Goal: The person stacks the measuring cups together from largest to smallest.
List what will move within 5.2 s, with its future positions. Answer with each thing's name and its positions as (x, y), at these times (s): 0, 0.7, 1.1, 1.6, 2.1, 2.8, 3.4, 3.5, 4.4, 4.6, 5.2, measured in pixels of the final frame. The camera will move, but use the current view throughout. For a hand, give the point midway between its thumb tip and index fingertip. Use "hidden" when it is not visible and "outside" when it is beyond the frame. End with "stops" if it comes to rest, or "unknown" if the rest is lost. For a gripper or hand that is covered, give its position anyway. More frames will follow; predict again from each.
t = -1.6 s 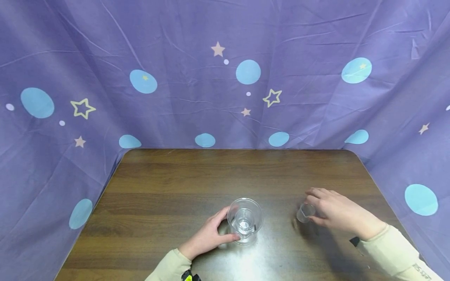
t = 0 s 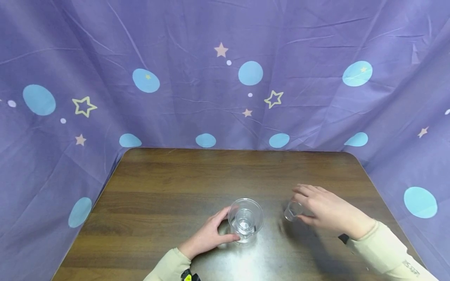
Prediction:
small clear measuring cup: (294, 210) (289, 208) (285, 206) (282, 207) (274, 206) (264, 207) (257, 208) (256, 209) (246, 216) stops
right hand: (290, 210) (284, 207) (282, 206) (279, 206) (271, 204) (261, 204) (253, 207) (252, 207) (244, 214) stops

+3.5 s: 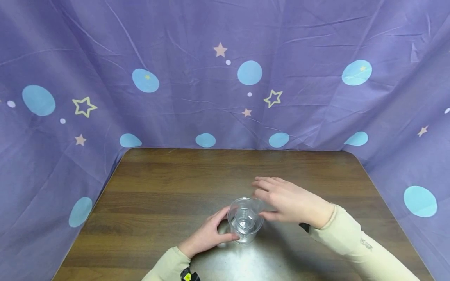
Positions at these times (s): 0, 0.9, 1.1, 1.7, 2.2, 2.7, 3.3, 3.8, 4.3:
small clear measuring cup: (255, 208) (245, 216) (244, 216) (243, 217) (243, 216) (243, 218) (243, 219) stops
right hand: (251, 207) (243, 213) stops

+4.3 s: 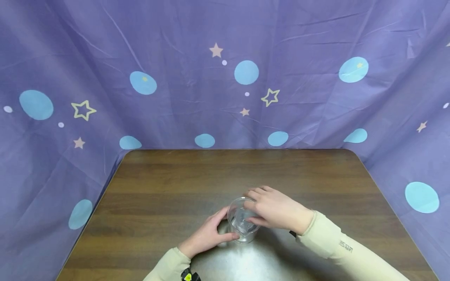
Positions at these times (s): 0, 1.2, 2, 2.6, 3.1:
right hand: (242, 214) (257, 206) (270, 202) (271, 198) (270, 198)

